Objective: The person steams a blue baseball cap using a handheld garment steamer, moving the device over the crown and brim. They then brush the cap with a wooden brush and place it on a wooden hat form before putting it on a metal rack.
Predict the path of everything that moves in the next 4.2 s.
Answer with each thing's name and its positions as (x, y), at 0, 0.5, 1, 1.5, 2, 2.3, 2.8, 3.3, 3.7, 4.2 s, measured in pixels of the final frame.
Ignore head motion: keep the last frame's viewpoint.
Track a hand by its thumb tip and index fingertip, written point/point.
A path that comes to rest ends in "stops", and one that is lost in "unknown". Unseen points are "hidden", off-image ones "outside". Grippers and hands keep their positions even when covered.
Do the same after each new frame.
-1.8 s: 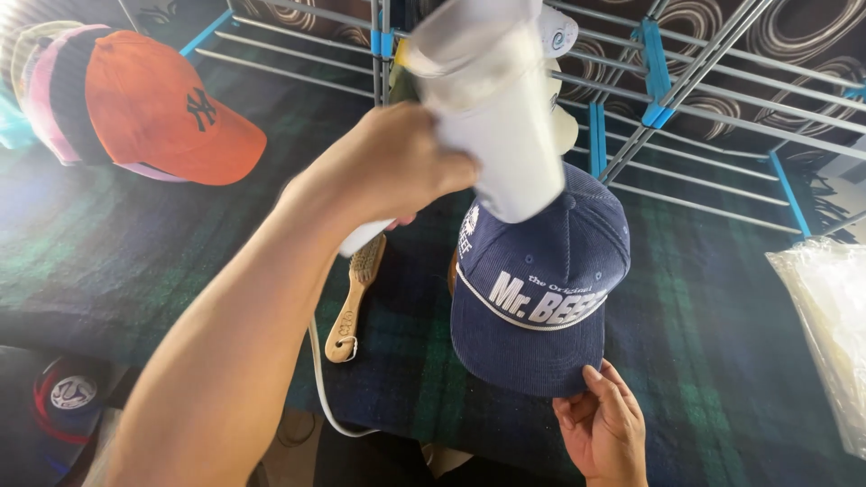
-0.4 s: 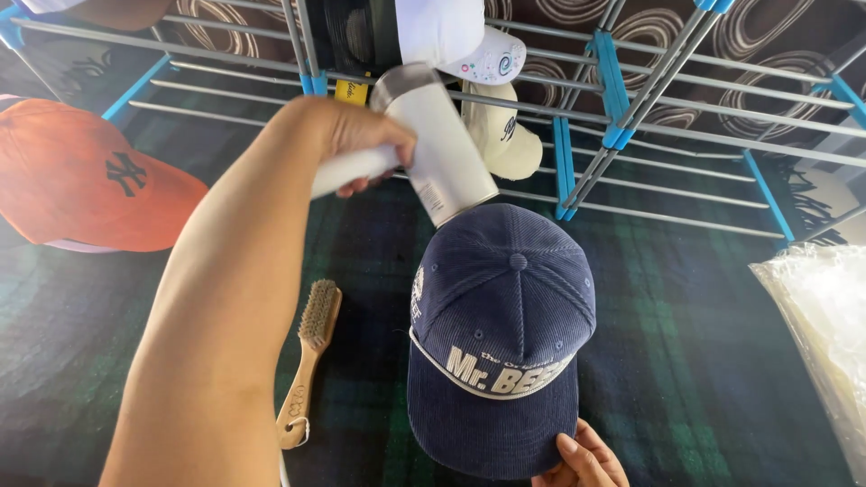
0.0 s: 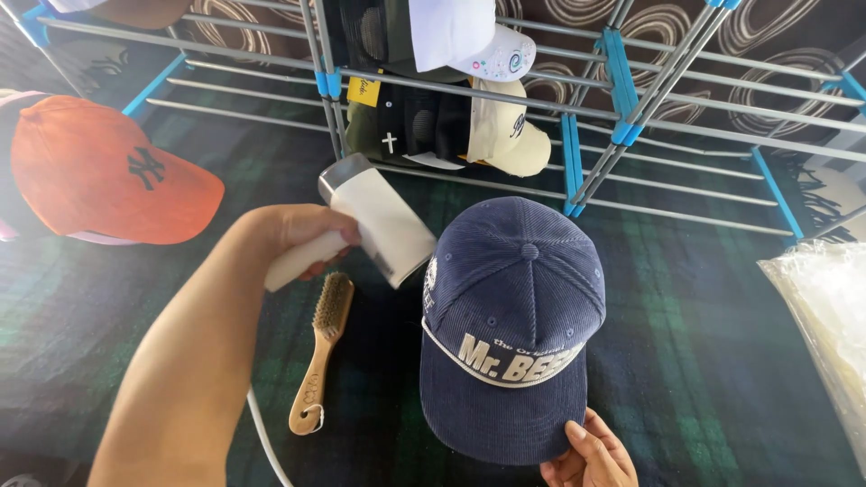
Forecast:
navy blue Mr. Beef baseball cap: (511, 329) (512, 329) (510, 321) outside outside (518, 340) (518, 335) (517, 332) (514, 340) (512, 338)
white handheld garment steamer: (372, 223) (479, 133) (355, 229) (570, 256) (837, 191) (638, 146) (610, 157) (652, 248) (705, 228) (731, 406)
left hand: (353, 239)/(341, 254) (440, 177)/(418, 169) (343, 258)/(330, 255) (633, 369)/(609, 361) outside/(720, 411) (507, 468)/(487, 417) (470, 440)/(480, 417) (465, 440)/(479, 414) (462, 441)/(478, 418) (461, 439)/(474, 421)
right hand: (567, 423)/(571, 411) (569, 421)/(572, 405) (569, 413)/(557, 414) outside/(629, 373) (802, 301)/(810, 275) (692, 232)/(680, 155) (659, 160)/(657, 196) (693, 279)/(676, 275) (752, 314)/(730, 266) outside

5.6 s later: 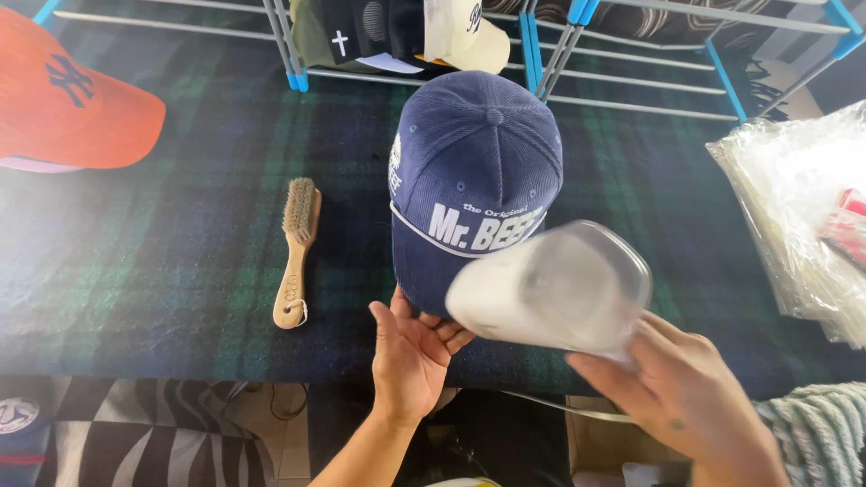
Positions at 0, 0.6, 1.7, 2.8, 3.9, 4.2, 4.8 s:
navy blue Mr. Beef baseball cap: (474, 189) (472, 199) (475, 196) (484, 163) (482, 255) (483, 288) (487, 346)
white handheld garment steamer: (552, 291) (711, 232) (649, 156) (671, 152) stops
left hand: (372, 307)/(421, 266) (360, 292)/(404, 270) (364, 262)/(351, 230) (394, 171)/(387, 151) (371, 276)/(354, 211) (358, 310)/(369, 257) (458, 429)/(453, 341)
right hand: (584, 365)/(595, 339) (714, 291)/(688, 279) (658, 172)/(655, 191) (568, 201)/(560, 171) (566, 322)/(619, 201) (563, 350)/(574, 278) (566, 403)/(533, 336)

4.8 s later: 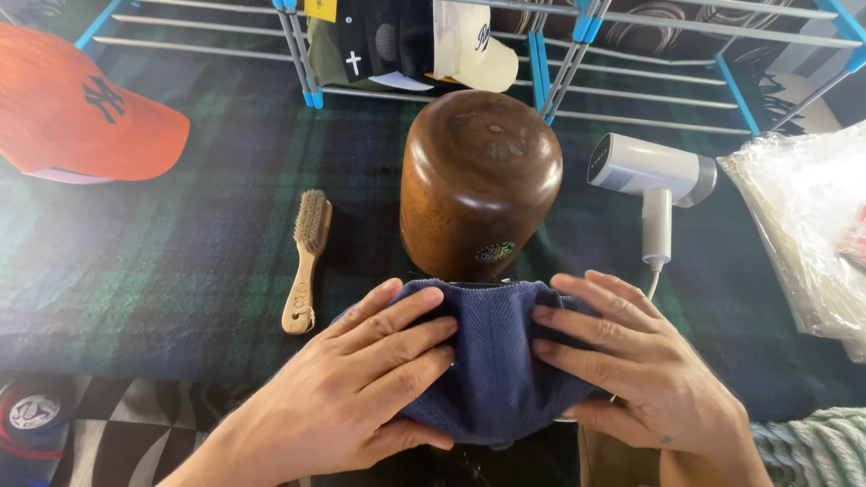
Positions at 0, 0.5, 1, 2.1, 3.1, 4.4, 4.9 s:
navy blue Mr. Beef baseball cap: (490, 358) (494, 366) (489, 368) (577, 63) (476, 132) (520, 85) (560, 27)
left hand: (458, 441)/(455, 353) (444, 417)/(446, 342) (413, 388)/(432, 373) (361, 63)/(383, 48) (331, 56)/(357, 52) (427, 26)/outside (447, 19)/outside
right hand: (569, 419)/(537, 350) (579, 406)/(539, 381) (567, 384)/(538, 368) (585, 143)/(596, 127) (614, 168)/(614, 130) (585, 106)/(560, 110) (650, 6)/outside

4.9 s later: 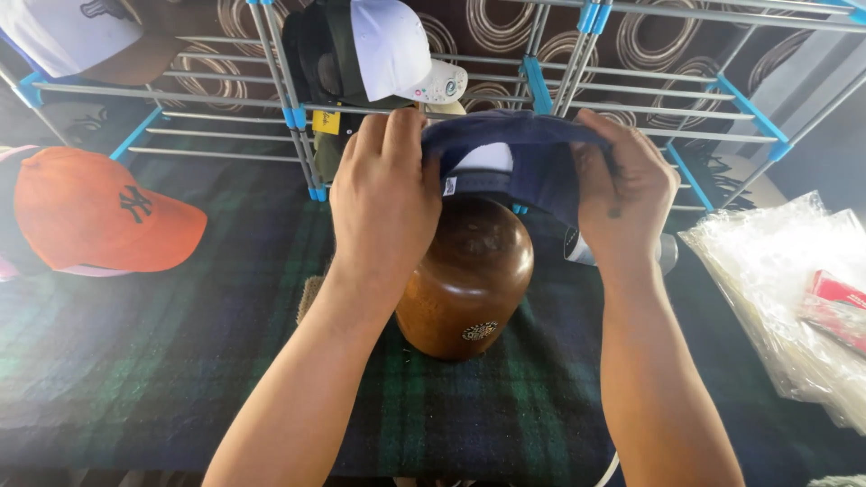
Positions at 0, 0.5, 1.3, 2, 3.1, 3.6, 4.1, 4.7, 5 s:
navy blue Mr. Beef baseball cap: (514, 160) (492, 165) (498, 160) (459, 255) (461, 201) (455, 214) (468, 269) (481, 264) (488, 271)
left hand: (426, 157)/(419, 122) (416, 175)/(358, 111) (407, 165)/(409, 136) (392, 163)/(405, 140) (355, 179)/(376, 185) (331, 167)/(357, 182) (351, 161)/(373, 177) (376, 148)/(407, 174) (431, 149)/(451, 158)
right hand: (582, 142)/(581, 112) (558, 151)/(552, 126) (445, 175)/(450, 173) (611, 192)/(592, 191) (578, 245)/(586, 214) (524, 321)/(556, 250) (584, 221)/(547, 206) (612, 248)/(558, 227) (648, 272)/(580, 244)

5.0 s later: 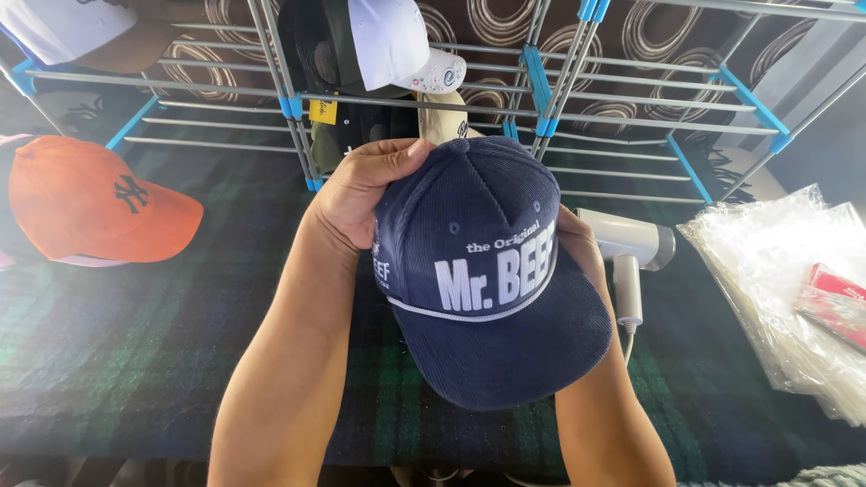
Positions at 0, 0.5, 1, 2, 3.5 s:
navy blue Mr. Beef baseball cap: (484, 268) (562, 141) outside outside outside
left hand: (427, 143)/(447, 153) (495, 38)/(522, 50) outside outside outside
right hand: (646, 270)/(577, 242) (658, 245)/(649, 201) (849, 54)/(857, 48) outside outside

